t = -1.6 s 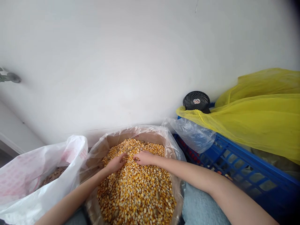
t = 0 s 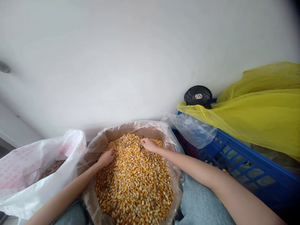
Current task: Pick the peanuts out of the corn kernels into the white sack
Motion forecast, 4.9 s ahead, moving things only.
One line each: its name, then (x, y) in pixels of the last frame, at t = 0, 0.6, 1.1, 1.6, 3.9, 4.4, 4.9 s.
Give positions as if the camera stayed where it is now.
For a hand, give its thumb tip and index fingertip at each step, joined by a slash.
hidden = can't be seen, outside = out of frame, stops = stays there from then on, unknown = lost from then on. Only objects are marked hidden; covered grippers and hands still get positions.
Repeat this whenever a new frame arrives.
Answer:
right hand: (142, 143)/(143, 146) (144, 150)/(143, 148) (143, 151)/(142, 149) (144, 141)/(144, 145) (155, 154)/(152, 154) unknown

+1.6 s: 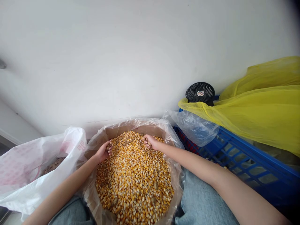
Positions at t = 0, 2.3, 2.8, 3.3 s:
left hand: (112, 141)/(111, 146) (116, 145)/(119, 147) stops
right hand: (144, 138)/(145, 142) (155, 151)/(152, 152) unknown

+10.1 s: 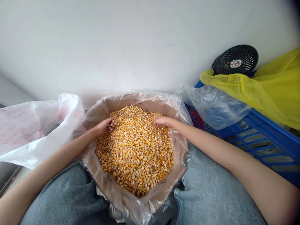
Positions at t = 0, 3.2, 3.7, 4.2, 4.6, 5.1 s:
handful of peanuts: (157, 121) hidden (23, 114) hidden hidden hidden
right hand: (152, 122)/(151, 121) (151, 117)/(152, 120) (11, 95)/(15, 90) (147, 109)/(145, 110) (137, 114)/(132, 114) (134, 117)/(130, 116)

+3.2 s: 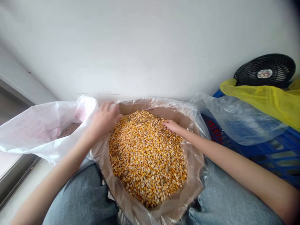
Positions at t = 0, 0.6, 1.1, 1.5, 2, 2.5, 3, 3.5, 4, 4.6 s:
right hand: (163, 124)/(164, 127) (47, 97)/(49, 92) (160, 116)/(158, 117) (149, 120)/(144, 119) (146, 122)/(142, 121) (156, 116)/(151, 114) (148, 119)/(148, 119) (147, 121)/(145, 120) (153, 110)/(150, 112) (151, 120)/(151, 120)

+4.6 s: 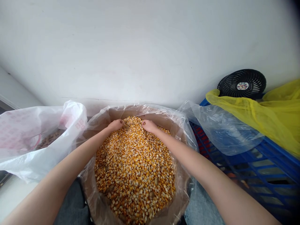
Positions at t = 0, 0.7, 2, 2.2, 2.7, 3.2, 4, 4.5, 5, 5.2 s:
left hand: (126, 125)/(124, 125) (125, 121)/(124, 124) (127, 130)/(129, 127) (127, 129)/(128, 127) (126, 124)/(125, 127) (127, 121)/(127, 125) (129, 130)/(128, 130) (128, 121)/(127, 124) (126, 119)/(127, 122) (127, 120)/(126, 125)
right hand: (142, 126)/(142, 126) (142, 121)/(143, 124) (138, 131)/(138, 131) (138, 131)/(138, 131) (139, 123)/(142, 127) (141, 121)/(143, 125) (146, 126)/(146, 125) (145, 123)/(147, 125) unknown

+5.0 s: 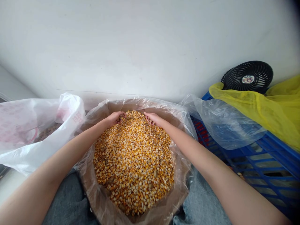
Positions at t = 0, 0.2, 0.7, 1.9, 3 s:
left hand: (125, 113)/(127, 116) (126, 114)/(125, 119) (128, 121)/(128, 119) (128, 115)/(126, 118) (130, 119)/(129, 117)

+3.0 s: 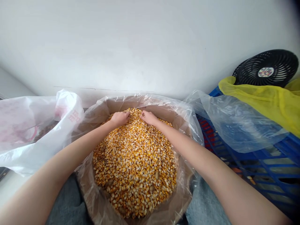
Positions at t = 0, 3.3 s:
left hand: (130, 118)/(129, 115) (131, 127)/(132, 122)
right hand: (140, 117)/(141, 116) (116, 96)/(110, 102)

